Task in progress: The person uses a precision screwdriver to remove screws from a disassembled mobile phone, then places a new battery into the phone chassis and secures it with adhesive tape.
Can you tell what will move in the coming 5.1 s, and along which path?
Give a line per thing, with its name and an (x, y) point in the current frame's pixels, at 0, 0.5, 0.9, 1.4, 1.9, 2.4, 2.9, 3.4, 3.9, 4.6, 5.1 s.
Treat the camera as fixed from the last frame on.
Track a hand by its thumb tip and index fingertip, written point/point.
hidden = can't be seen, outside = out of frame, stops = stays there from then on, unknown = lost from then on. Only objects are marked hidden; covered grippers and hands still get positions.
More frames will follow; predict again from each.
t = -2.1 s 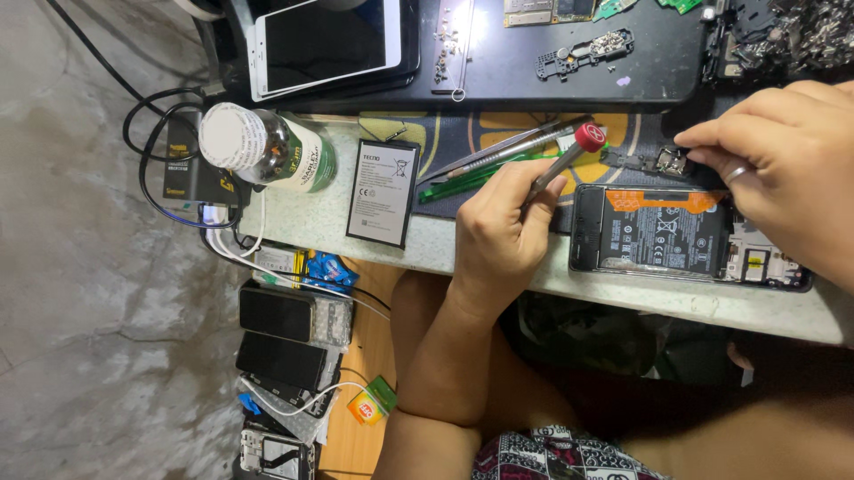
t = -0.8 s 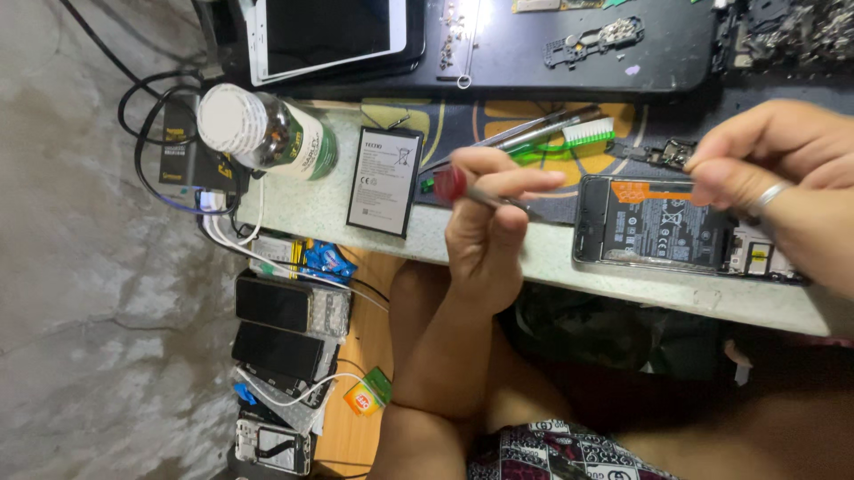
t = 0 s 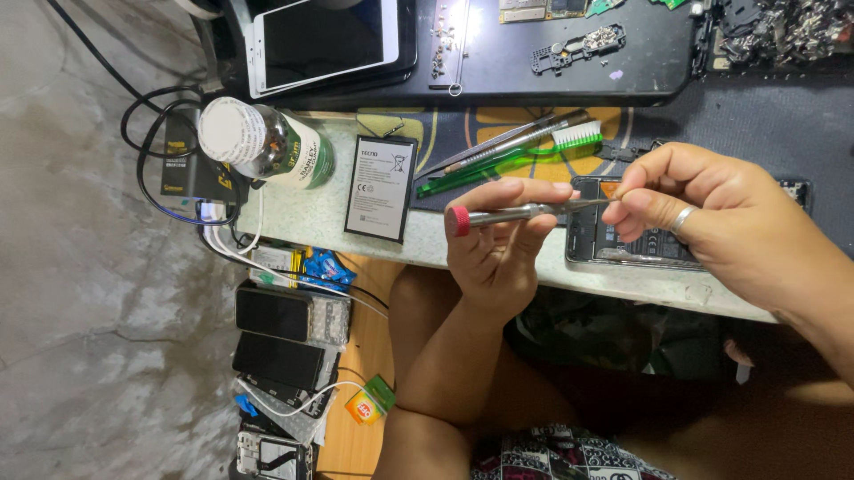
precision screwdriver with red cap: (524, 212) (525, 213) (527, 211) (529, 216) (525, 217) (511, 217) (504, 210) (514, 215) (557, 204) (583, 198) (597, 198)
left hand: (543, 221)/(511, 182) (543, 222)/(510, 188) (550, 220)/(505, 193) (563, 230)/(456, 197) (560, 225)/(452, 203) (545, 223)/(431, 202) (539, 217)/(421, 193) (549, 221)/(449, 196) (577, 211)/(535, 182) (594, 208)/(574, 185) (606, 196)/(583, 171)
right hand: (635, 198)/(623, 199) (634, 196)/(621, 200) (634, 197)/(621, 201) (625, 210)/(613, 211) (632, 204)/(610, 196) (642, 234)/(638, 203) (630, 282)/(610, 231) (637, 268)/(598, 227) (640, 267)/(595, 220) (633, 263)/(595, 220) (632, 265)/(597, 225)

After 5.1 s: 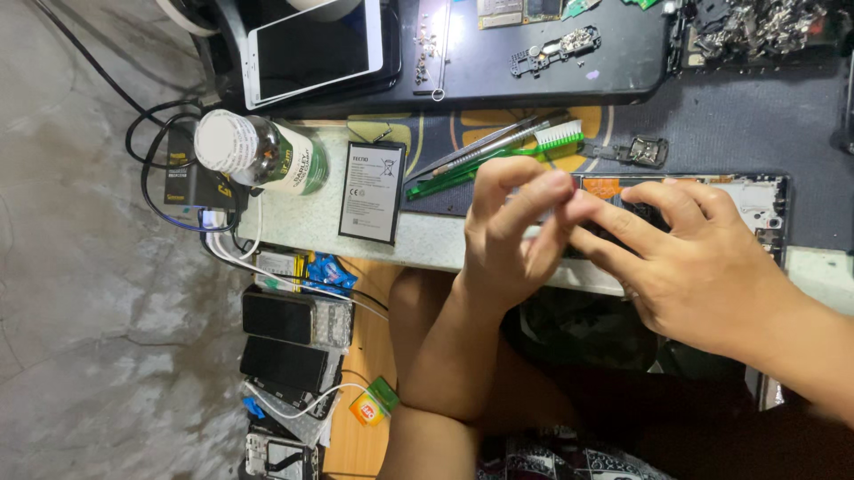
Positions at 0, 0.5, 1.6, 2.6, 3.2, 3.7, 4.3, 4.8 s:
precision screwdriver with red cap: (571, 197) (570, 178) (566, 173) (578, 198) (502, 185) (513, 190) stops
left hand: (583, 195)/(552, 172) (568, 188)/(553, 162) (564, 190)/(552, 161) (580, 206)/(562, 180) (534, 196)/(459, 170) (539, 200)/(459, 176) stops
right hand: (620, 262)/(584, 223) (623, 260)/(585, 222) (627, 262)/(577, 222) (626, 274)/(578, 224) (682, 165)/(675, 149) (648, 134)/(665, 132) (652, 136)/(669, 135) (659, 152)/(668, 144)

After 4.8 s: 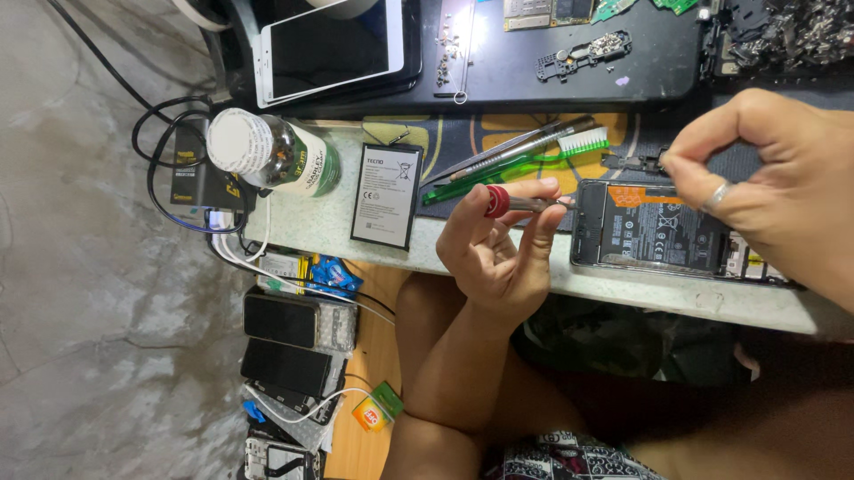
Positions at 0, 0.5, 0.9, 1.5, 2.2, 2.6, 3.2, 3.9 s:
precision screwdriver with red cap: (528, 203) (516, 225) (525, 224) (531, 226) (532, 229) (530, 227) (526, 230) (529, 221)
tiny screw: hidden (609, 220) (606, 223) (612, 223) (613, 220) (614, 218) (611, 217) (616, 202)
left hand: (555, 214)/(475, 188) (541, 234)/(441, 212) (548, 235)/(449, 213) (553, 237)/(448, 217) (558, 240)/(446, 224) (559, 236)/(444, 225) (557, 240)/(442, 232) (560, 231)/(446, 230)
right hand: (671, 166)/(681, 158) (635, 217)/(639, 162) (630, 225)/(631, 165) (631, 221)/(632, 163) (637, 217)/(643, 165) (637, 215)/(646, 162) (640, 212)/(641, 156) (643, 195)/(659, 149)

